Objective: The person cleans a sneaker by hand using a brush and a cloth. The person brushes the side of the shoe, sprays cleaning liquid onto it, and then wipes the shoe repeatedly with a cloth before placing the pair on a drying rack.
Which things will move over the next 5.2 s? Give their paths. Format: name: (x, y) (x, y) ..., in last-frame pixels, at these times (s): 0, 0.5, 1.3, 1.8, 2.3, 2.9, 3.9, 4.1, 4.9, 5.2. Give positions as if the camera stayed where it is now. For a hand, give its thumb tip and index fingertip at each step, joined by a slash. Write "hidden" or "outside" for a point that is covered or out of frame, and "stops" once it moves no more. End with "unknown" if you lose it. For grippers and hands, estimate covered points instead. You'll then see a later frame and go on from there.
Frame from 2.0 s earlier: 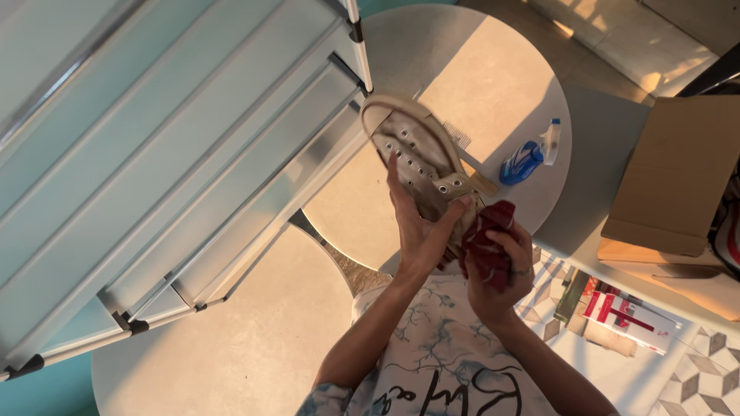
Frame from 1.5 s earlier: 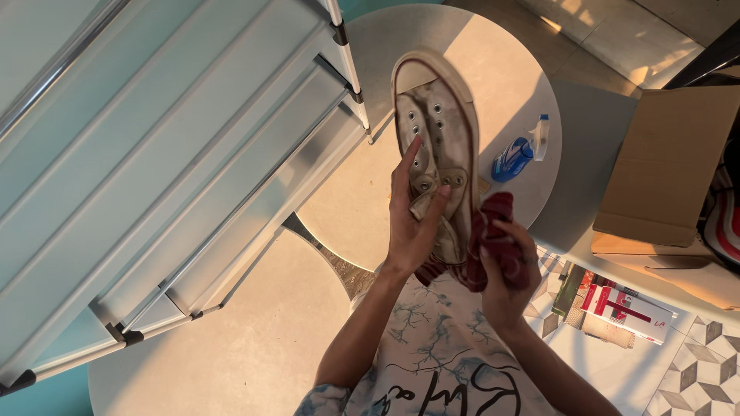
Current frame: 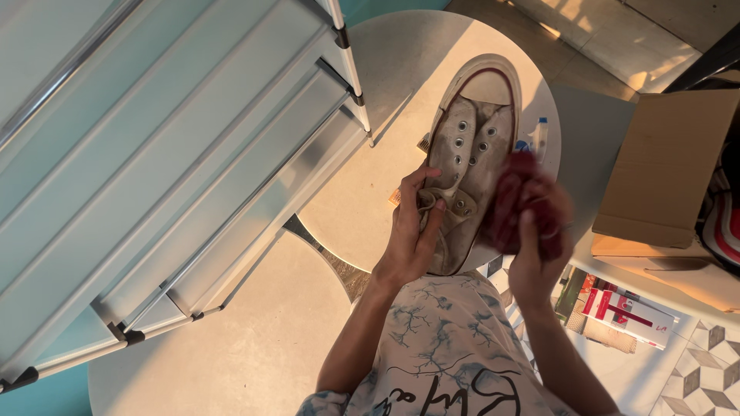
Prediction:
dirty white canvas sneaker: (467, 165) (462, 167) (442, 164) (437, 162) (426, 168) (444, 162) (441, 163) (435, 165) (436, 177) (423, 178)
maroon striped cloth: (520, 208) (483, 217) (497, 205) (466, 220) (604, 174) (479, 201) (480, 188) (489, 186) (472, 152) (473, 217)
left hand: (439, 202)/(434, 171) (437, 202)/(428, 178) (417, 195)/(414, 161) (412, 197)/(405, 161) (409, 195)/(397, 159) (421, 194)/(405, 156) (418, 197)/(399, 158) (415, 196)/(398, 157) (417, 206)/(425, 178) (404, 208)/(414, 179)
right hand: (521, 211)/(531, 186) (470, 225)/(475, 203) (490, 207)/(500, 188) (454, 224)/(460, 196) (644, 190)/(654, 159) (461, 230)/(472, 192) (463, 207)/(472, 177) (475, 208)/(481, 175) (464, 185)/(476, 155) (457, 231)/(460, 205)

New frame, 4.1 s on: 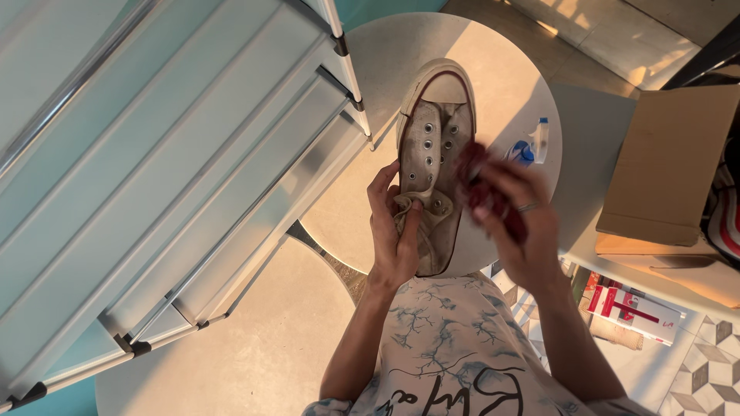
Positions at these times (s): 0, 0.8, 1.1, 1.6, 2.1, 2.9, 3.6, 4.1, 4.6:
dirty white canvas sneaker: (432, 170) (434, 181) (422, 183) (422, 191) (426, 190) (458, 191) (461, 191) (427, 196) (407, 192)
maroon striped cloth: (487, 190) (469, 156) (473, 221) (459, 218) (466, 204) (536, 177) (517, 157) (497, 165) (476, 179)
left hand: (413, 201)/(395, 163) (417, 211)/(424, 183) (404, 213)/(413, 184) (404, 222)/(416, 197) (408, 223)/(420, 200) (443, 225)/(448, 198) (440, 225)/(451, 201) (404, 224)/(414, 201) (381, 220)/(390, 198)
right hand: (474, 212)/(478, 179) (462, 189)/(473, 159) (457, 235)/(459, 209) (450, 235)/(454, 211) (454, 225)/(459, 200) (526, 201)/(529, 177) (508, 182)/(511, 156) (483, 187)/(492, 158) (462, 205)/(470, 179)

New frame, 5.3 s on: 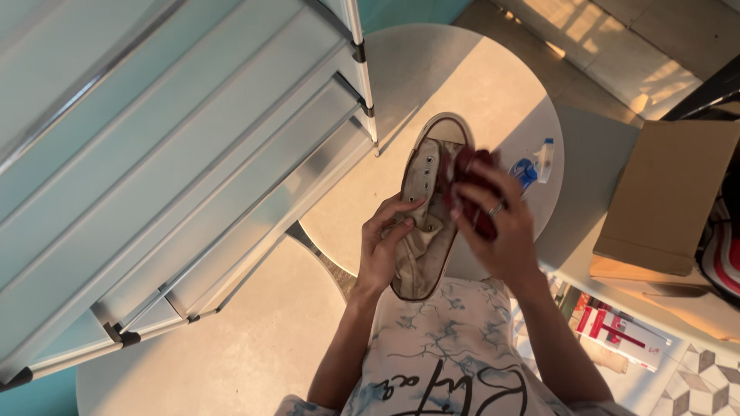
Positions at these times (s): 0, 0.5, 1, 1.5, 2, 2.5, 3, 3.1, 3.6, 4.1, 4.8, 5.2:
dirty white canvas sneaker: (431, 206) (438, 206) (439, 200) (435, 215) (431, 217) (432, 215) (434, 216) (438, 223) (439, 222) (440, 222) (428, 201) (429, 204)
maroon striped cloth: (471, 187) (475, 185) (476, 183) (472, 169) (455, 180) (466, 176) (491, 162) (484, 158) (475, 161) (476, 166) (475, 200) (457, 203)
left hand: (410, 224)/(422, 204) (416, 222)/(429, 207) (418, 221)/(431, 204) (420, 232)/(432, 216) (413, 231)/(423, 220) (418, 232)/(429, 221) (417, 236)/(428, 224) (424, 237)/(436, 227) (424, 241)/(434, 230) (427, 237)/(437, 227) (407, 222)/(411, 212) (412, 225)/(417, 211)
right hand: (452, 214)/(459, 189) (457, 209)/(462, 187) (460, 208)/(466, 184) (456, 194)/(461, 171) (448, 201)/(452, 179) (453, 200)/(457, 180) (466, 182)/(490, 150) (466, 177)/(489, 144) (456, 179)/(470, 149) (456, 184)/(467, 154) (462, 217)/(473, 187) (448, 230)/(451, 199)

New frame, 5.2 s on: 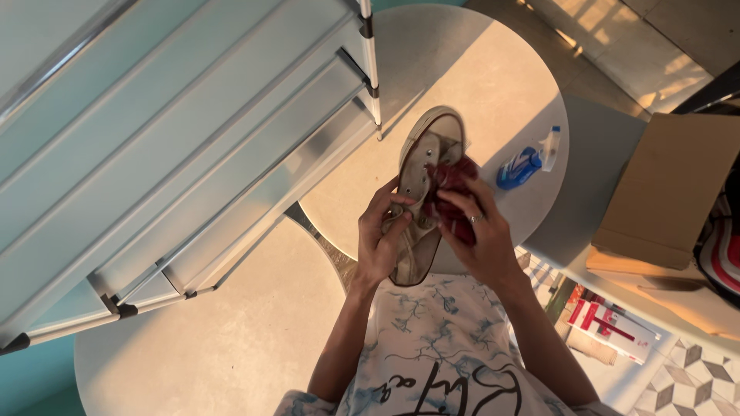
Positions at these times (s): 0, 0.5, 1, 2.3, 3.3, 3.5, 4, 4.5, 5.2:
dirty white canvas sneaker: (423, 196) (418, 193) (418, 194) (429, 194) (435, 185) (424, 185) (439, 192) (425, 189) (446, 203)
maroon striped cloth: (452, 196) (449, 198) (447, 201) (459, 186) (466, 187) (461, 206) (478, 204) (481, 188) (516, 137)
left hand: (405, 217)/(411, 203) (399, 216)/(405, 205) (399, 217)/(403, 206) (409, 214)/(412, 201) (414, 206)/(416, 192) (403, 211)/(408, 186) (419, 213)/(422, 196) (405, 209)/(408, 197) (439, 230)/(419, 175)
right hand: (441, 223)/(446, 193) (441, 220)/(446, 189) (439, 223)/(446, 195) (451, 212)/(457, 182) (462, 211)/(468, 180) (461, 224)/(459, 195) (477, 219)/(476, 192) (478, 210)/(477, 185) (513, 157)/(519, 128)

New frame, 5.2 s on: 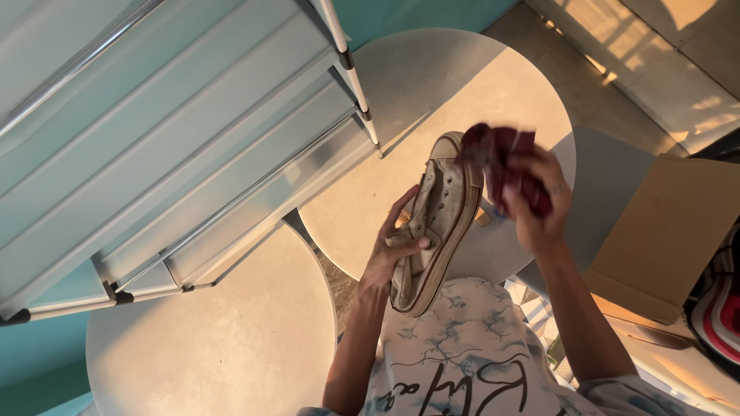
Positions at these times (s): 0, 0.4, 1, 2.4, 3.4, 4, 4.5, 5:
dirty white canvas sneaker: (438, 223) (439, 227) (448, 236) (443, 234) (422, 211) (414, 204) (418, 204) (420, 200)
maroon striped cloth: (506, 166) (483, 213) (491, 166) (490, 157) (448, 211) (452, 218) (457, 221) (460, 229)
left hand: (428, 249)/(415, 193) (431, 218)/(423, 187) (423, 215)/(427, 213) (418, 217)/(422, 214) (398, 203)/(409, 199) (389, 189)/(397, 188) (395, 190)/(402, 185) (396, 188)/(403, 183)
right hand: (502, 185)/(510, 158) (468, 238)/(474, 220) (476, 182)/(497, 151) (474, 163)/(498, 129) (439, 234)/(449, 199) (452, 236)/(459, 195) (458, 236)/(464, 200) (459, 241)/(462, 208)

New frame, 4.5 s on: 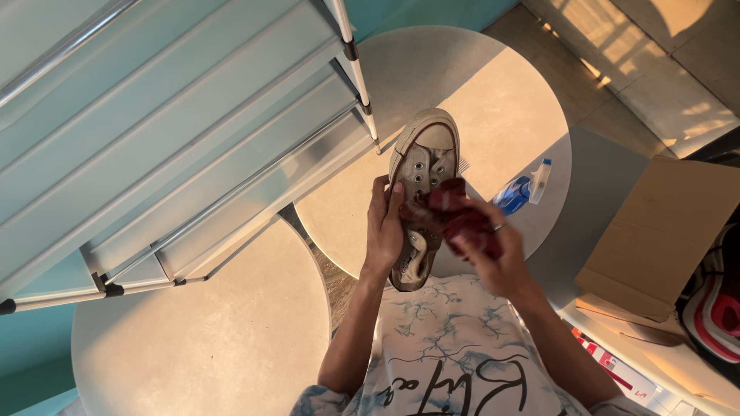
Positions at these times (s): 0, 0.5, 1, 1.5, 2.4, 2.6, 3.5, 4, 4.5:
dirty white canvas sneaker: (421, 200) (422, 196) (424, 199) (451, 209) (466, 208) (467, 209) (496, 199) (485, 203) (475, 207)
maroon striped cloth: (459, 217) (462, 226) (476, 225) (433, 198) (376, 178) (457, 203) (467, 237) (455, 198) (450, 171)
left hand: (398, 185)/(405, 180) (399, 183)/(405, 178) (397, 183)/(408, 180) (448, 211)/(444, 203) (364, 192)/(359, 178) (462, 230)/(448, 169) (457, 254)/(465, 219) (453, 239)/(465, 181) (465, 190)/(459, 169)
right hand: (459, 233)/(466, 197) (460, 237)/(465, 205) (481, 223)/(478, 199) (462, 203)/(472, 178) (495, 192)/(481, 181) (502, 188)/(483, 177) (513, 183)/(507, 166) (494, 197)/(483, 178) (484, 201)/(483, 177)

